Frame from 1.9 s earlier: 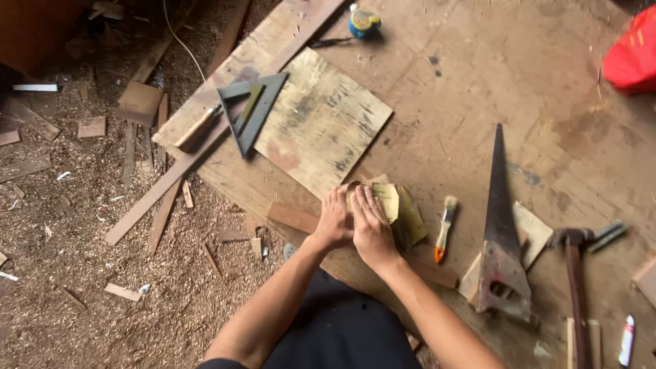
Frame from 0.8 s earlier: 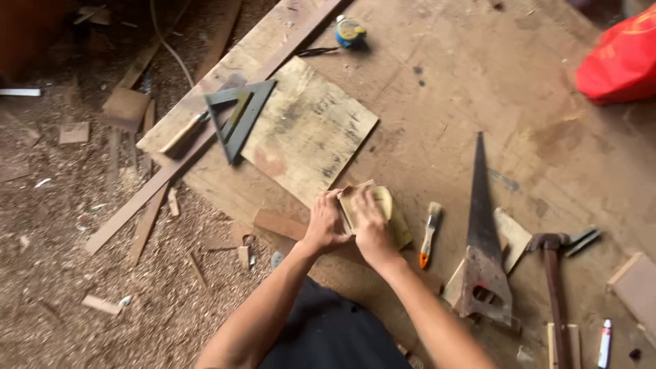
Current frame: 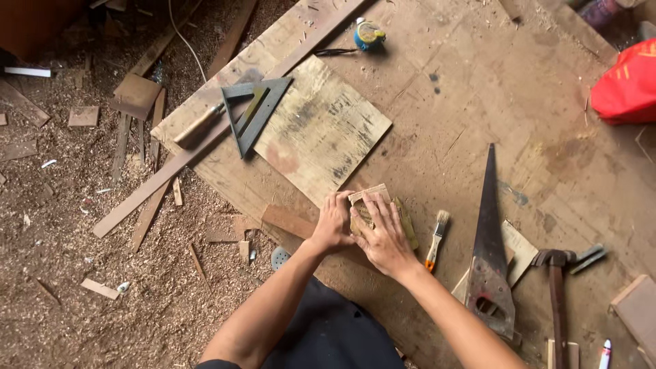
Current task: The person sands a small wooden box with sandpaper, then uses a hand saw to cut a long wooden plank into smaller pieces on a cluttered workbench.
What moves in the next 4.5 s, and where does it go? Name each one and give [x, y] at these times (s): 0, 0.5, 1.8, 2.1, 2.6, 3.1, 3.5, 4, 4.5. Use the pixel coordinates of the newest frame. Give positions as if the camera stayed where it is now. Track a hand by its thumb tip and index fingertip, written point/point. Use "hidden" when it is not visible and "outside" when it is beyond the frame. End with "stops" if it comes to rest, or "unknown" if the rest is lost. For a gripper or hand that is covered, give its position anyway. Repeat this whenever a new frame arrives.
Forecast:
small wooden box: [369, 203] [369, 201] [366, 206] [370, 194] [363, 214] [363, 210] [363, 214] [361, 209] [371, 200]
yellow-backed sandpaper piece: [375, 217] [400, 209] [406, 200] [383, 206] [392, 190] [395, 195] [393, 189] [387, 196] [381, 204]
left hand: [358, 235]/[350, 191] [367, 237]/[347, 188] [370, 237]/[348, 197] [369, 231]/[350, 196] [371, 244]/[342, 201] [371, 245]/[347, 200] [371, 244]/[344, 203] [381, 245]/[344, 204] [374, 240]/[347, 199]
right hand: [354, 236]/[352, 208] [372, 209]/[370, 186] [377, 197]/[382, 176] [359, 223]/[353, 199] [377, 202]/[365, 184] [374, 204]/[366, 181] [371, 195]/[370, 177] [360, 223]/[361, 195] [370, 214]/[355, 199]

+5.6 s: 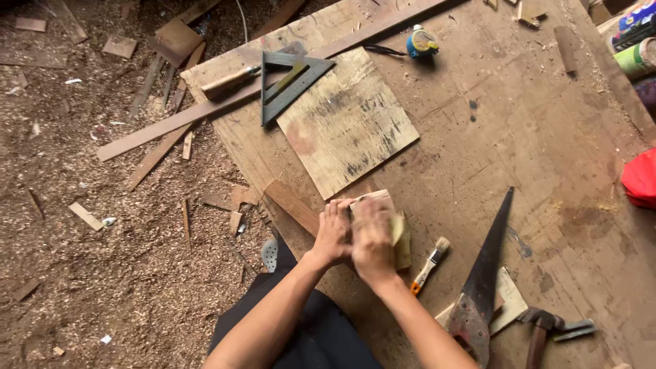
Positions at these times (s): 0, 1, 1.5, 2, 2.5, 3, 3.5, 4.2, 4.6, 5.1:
yellow-backed sandpaper piece: [392, 227] [393, 208] [425, 191] [400, 246] [411, 248] [438, 239] [424, 239] [410, 230] [405, 232] [414, 225]
left hand: [369, 245]/[350, 199] [361, 256]/[351, 207] [369, 251]/[352, 202] [373, 252]/[352, 202] [358, 254]/[347, 203] [362, 255]/[350, 204] [378, 234]/[354, 177] [373, 249]/[356, 194] [375, 252]/[353, 200] [370, 256]/[353, 206]
right hand: [363, 225]/[361, 202] [375, 206]/[374, 202] [421, 194]/[416, 202] [376, 244]/[369, 228] [386, 242]/[380, 227] [432, 241]/[438, 224] [445, 240]/[424, 235] [384, 228]/[389, 210] [392, 235]/[389, 213] [383, 222]/[381, 205]

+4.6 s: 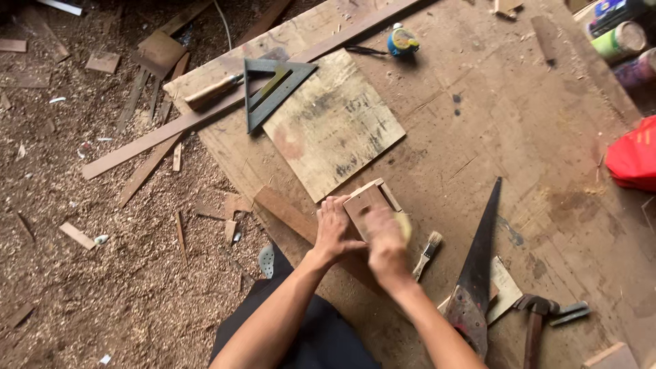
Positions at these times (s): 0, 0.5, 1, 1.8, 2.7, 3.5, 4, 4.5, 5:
small wooden box: [369, 205] [367, 212] [368, 213] [357, 215] [361, 216] [371, 208] [372, 210] [364, 213] [355, 216]
yellow-backed sandpaper piece: [398, 225] [405, 219] [401, 218] [391, 200] [398, 190] [394, 222] [440, 218] [408, 210] [396, 205]
right hand: [384, 230]/[381, 208] [376, 217]/[372, 200] [377, 218]/[375, 198] [365, 204]/[363, 187] [370, 200]/[365, 183] [398, 242]/[382, 225] [460, 225]/[459, 224] [381, 222]/[385, 202] [373, 210]/[368, 187]

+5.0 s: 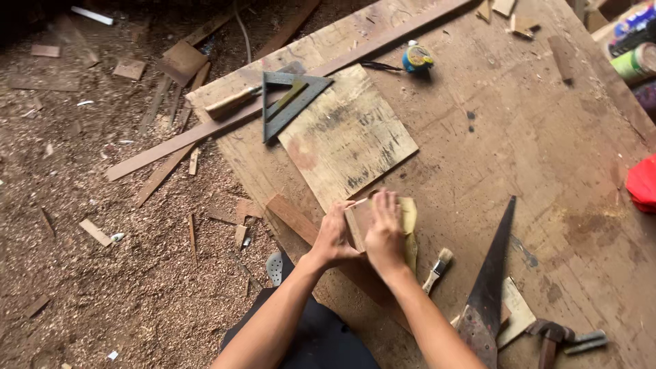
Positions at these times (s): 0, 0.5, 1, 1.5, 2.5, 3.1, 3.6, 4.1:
small wooden box: [361, 223] [364, 224] [374, 210] [370, 217] [353, 222] [365, 217] [386, 215] [396, 190]
yellow-backed sandpaper piece: [403, 214] [403, 211] [382, 220] [398, 215] [418, 144] stops
long reddish-brown wooden plank: [348, 270] [348, 270] [348, 270] [348, 270] [348, 270] [348, 270] [348, 270] [359, 249]
left hand: [367, 255]/[352, 203] [367, 254]/[352, 202] [365, 249]/[353, 198] [376, 249]/[369, 191] [337, 250]/[331, 199] [360, 250]/[343, 188] [338, 249]/[333, 207] [334, 257]/[342, 223]
right hand: [379, 218]/[376, 195] [382, 216]/[377, 192] [366, 234]/[353, 214] [401, 213]/[390, 213] [385, 204]/[403, 179] [395, 222]/[398, 215] [365, 241]/[392, 213] [377, 223]/[399, 200]

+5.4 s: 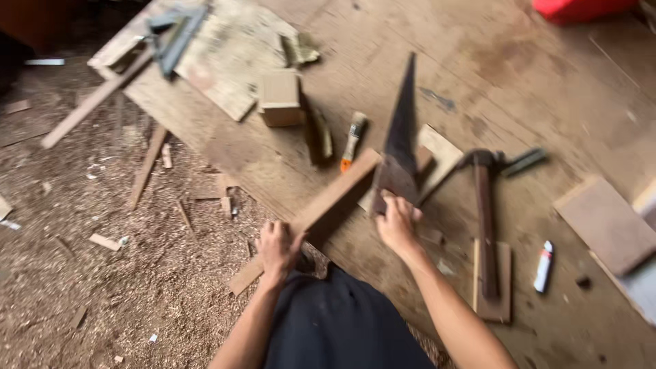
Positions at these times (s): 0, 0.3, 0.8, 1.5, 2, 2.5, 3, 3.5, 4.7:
long reddish-brown wooden plank: [311, 217] [321, 179] [354, 139] stops
hand saw: [400, 149] [383, 148] [385, 143] [379, 137] [376, 136] [407, 119] [406, 125] [415, 118] [417, 116]
short brown wooden block: [422, 162] [422, 162] [422, 162] [422, 162] [395, 162] [395, 164] [392, 181] [330, 204] [333, 191]
left hand: [305, 234]/[285, 227] [310, 191]/[295, 189] [349, 224]/[350, 211] [357, 216]/[357, 197] [348, 213]/[341, 185] [372, 180]/[362, 154] [368, 215]/[352, 183] [301, 226]/[267, 208] [334, 210]/[317, 198]
right hand: [381, 217]/[387, 197] [362, 214]/[373, 195] [393, 261]/[395, 252] [391, 231]/[391, 226] [384, 189]/[382, 163] [385, 191]/[384, 167] [400, 193]/[405, 180] [354, 174]/[360, 149] [440, 193]/[436, 197]

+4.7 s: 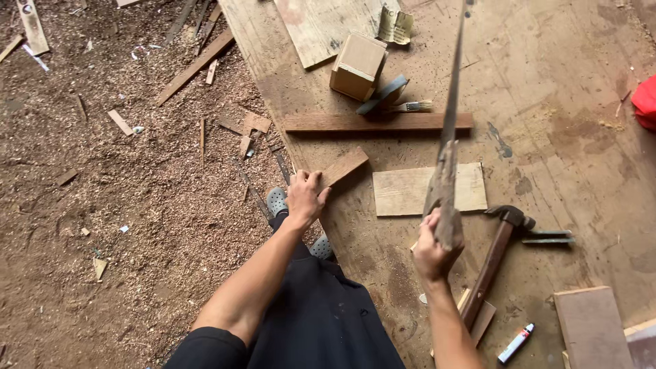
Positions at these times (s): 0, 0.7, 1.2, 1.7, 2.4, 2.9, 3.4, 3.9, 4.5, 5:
long reddish-brown wooden plank: [377, 123] [377, 123] [377, 123] [377, 123] [385, 131] [365, 143] [301, 141] [298, 152] [301, 156] [303, 154]
hand saw: [449, 138] [444, 170] [419, 175] [423, 178] [430, 176] [447, 167] [404, 153] [369, 164] [360, 168] [352, 172]
short brown wooden block: [336, 171] [337, 188] [329, 191] [406, 184] stops
left hand: [329, 191]/[319, 173] [336, 209]/[310, 212] [323, 204]/[317, 217] [377, 206]/[369, 203] [331, 166]/[321, 139] [320, 213]/[308, 205] [323, 180]/[303, 185] [326, 184]/[326, 193] [334, 185]/[325, 192] [331, 181]/[321, 186]
right hand: [433, 219]/[428, 221] [426, 246]/[422, 246] [412, 254]/[407, 257] [411, 257]/[408, 259] [415, 252]/[410, 253] [419, 255]/[418, 255] [405, 249]/[405, 250] [393, 254]/[390, 255] [389, 249]/[384, 250] [388, 247]/[381, 247]

